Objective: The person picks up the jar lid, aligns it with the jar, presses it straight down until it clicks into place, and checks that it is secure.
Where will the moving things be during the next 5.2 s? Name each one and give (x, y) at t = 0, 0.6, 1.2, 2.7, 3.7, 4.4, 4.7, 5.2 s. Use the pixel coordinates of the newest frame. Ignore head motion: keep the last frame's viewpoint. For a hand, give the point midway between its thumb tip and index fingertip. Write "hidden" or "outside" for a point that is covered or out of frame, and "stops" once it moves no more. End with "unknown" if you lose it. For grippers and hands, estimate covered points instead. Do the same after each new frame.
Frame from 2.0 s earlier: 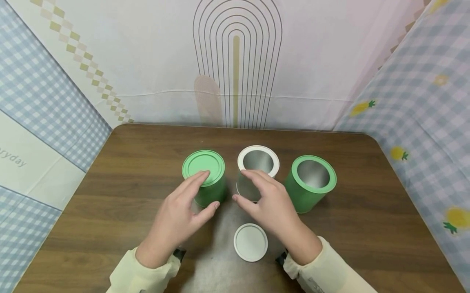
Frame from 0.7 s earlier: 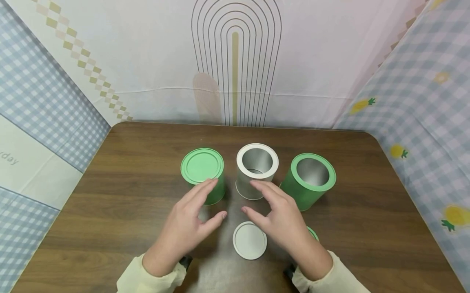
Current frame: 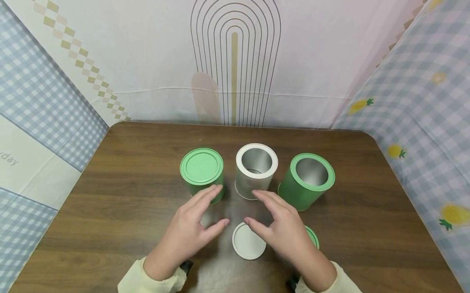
left hand: (226, 204) (227, 210) (234, 220) (239, 233) (242, 241) stops
right hand: (251, 206) (252, 213) (258, 220) (260, 237) stops

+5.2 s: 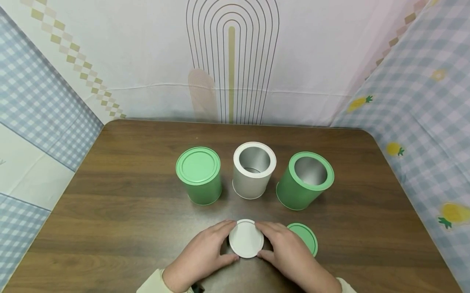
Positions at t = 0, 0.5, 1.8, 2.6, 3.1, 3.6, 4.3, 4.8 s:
white round jar lid: (246, 238) (245, 237) (246, 231) (246, 227) (246, 225) (247, 222) (248, 218) (249, 213)
right hand: (259, 238) (258, 238) (259, 232) (259, 229) (260, 226) (262, 224) (263, 220) (263, 218)

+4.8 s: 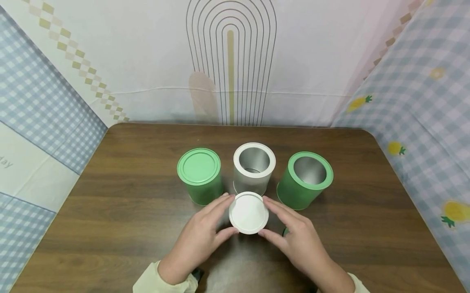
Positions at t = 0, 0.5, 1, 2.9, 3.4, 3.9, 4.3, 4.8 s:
white round jar lid: (249, 212) (249, 209) (250, 207) (251, 199) (251, 197) (252, 192) (253, 190) (254, 187)

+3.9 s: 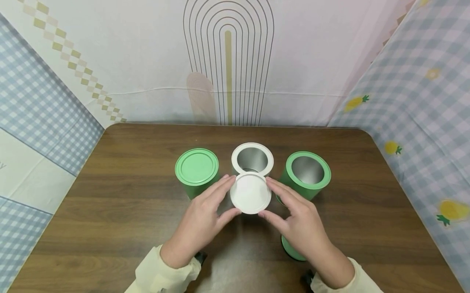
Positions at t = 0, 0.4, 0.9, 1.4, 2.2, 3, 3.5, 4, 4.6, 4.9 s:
white round jar lid: (250, 193) (251, 190) (252, 188) (252, 185) (252, 181) (253, 176) (252, 172) (253, 169) (253, 166) (254, 164)
right hand: (264, 198) (265, 195) (266, 192) (266, 191) (266, 186) unknown

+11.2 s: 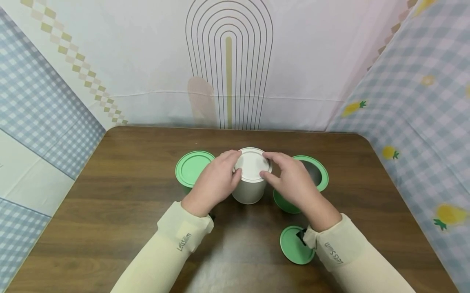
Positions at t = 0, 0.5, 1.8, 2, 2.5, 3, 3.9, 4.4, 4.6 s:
left hand: (242, 161) (244, 166) (248, 181) (249, 184) (255, 192) (262, 201) (270, 210) (276, 215) (279, 219)
right hand: (263, 164) (261, 168) (262, 187) (263, 190) (267, 198) (270, 205) (281, 213) (287, 218) (290, 220)

